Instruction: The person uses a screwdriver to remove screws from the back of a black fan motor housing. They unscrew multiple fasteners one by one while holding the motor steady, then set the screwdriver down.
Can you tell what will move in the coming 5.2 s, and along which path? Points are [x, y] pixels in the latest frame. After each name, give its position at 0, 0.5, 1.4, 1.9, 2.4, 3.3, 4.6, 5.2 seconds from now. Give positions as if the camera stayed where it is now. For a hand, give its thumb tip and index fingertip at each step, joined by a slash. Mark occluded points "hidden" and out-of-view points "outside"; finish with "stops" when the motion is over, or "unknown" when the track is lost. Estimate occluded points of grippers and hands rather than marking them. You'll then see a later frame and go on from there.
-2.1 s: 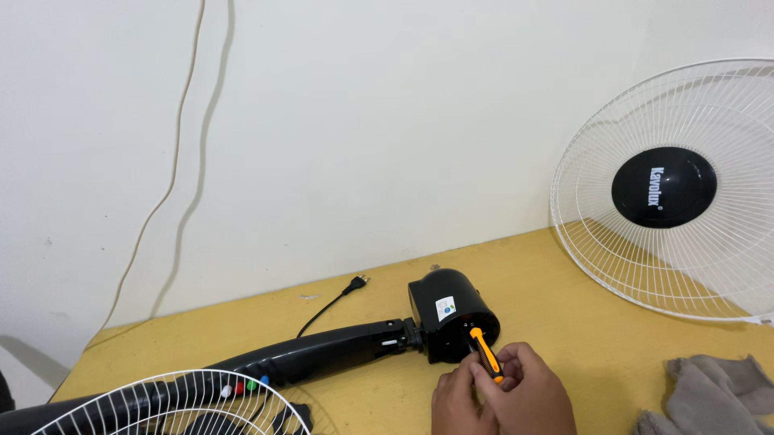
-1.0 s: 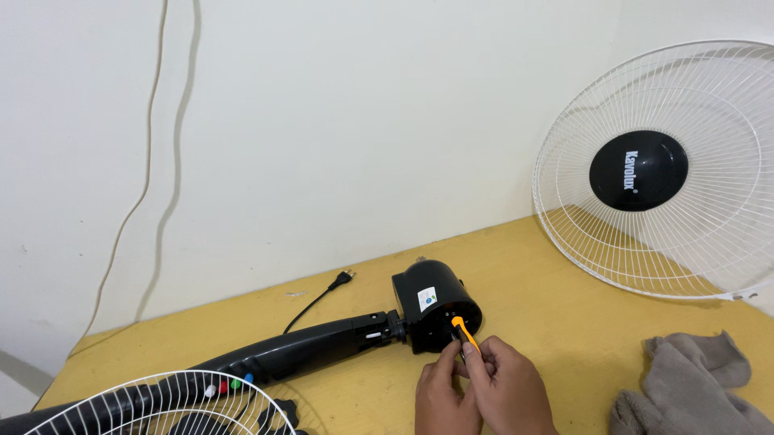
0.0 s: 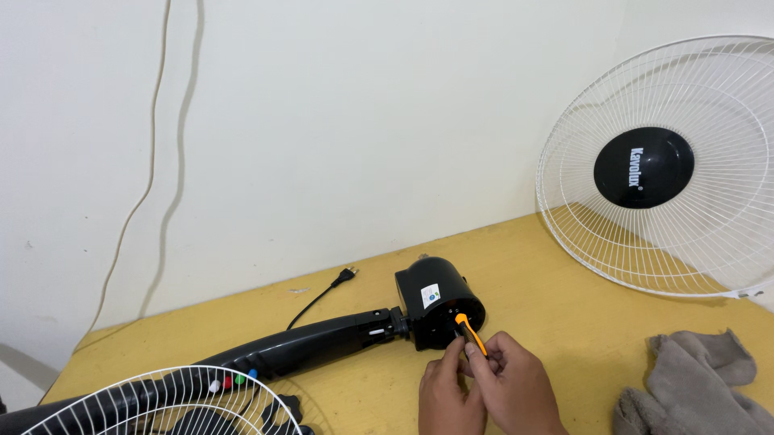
right hand: [466, 346]/[484, 366] [475, 345]/[481, 362] [472, 345]/[479, 362] [467, 350]/[480, 354] [468, 349]/[480, 357] [467, 347]/[478, 359] [470, 344]/[476, 357] [467, 346]/[482, 345]

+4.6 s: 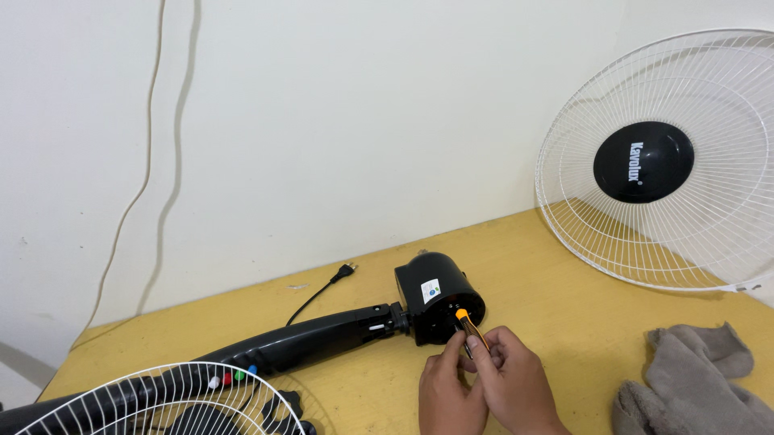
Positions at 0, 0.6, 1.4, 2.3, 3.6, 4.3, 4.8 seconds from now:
right hand: [470, 340]/[477, 353] [468, 342]/[483, 341] [480, 334]/[483, 358] [471, 335]/[476, 357] [473, 337]/[479, 354] [466, 340]/[482, 345] [466, 340]/[478, 329]

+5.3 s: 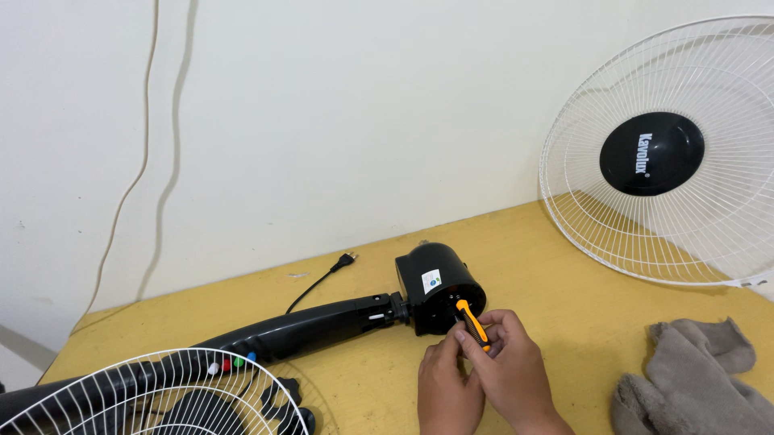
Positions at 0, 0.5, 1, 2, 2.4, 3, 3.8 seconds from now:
orange and black screwdriver: [470, 321] [466, 316] [483, 320] [469, 300] stops
left hand: [483, 356]/[465, 324] [472, 361]/[444, 315] [445, 226]/[435, 206] [442, 240]/[435, 229] stops
right hand: [461, 331]/[476, 326] [468, 321]/[469, 318] [475, 321]/[481, 319] [464, 305]/[474, 309] [458, 295]/[473, 311] [457, 305]/[482, 319] [467, 312]/[487, 343]

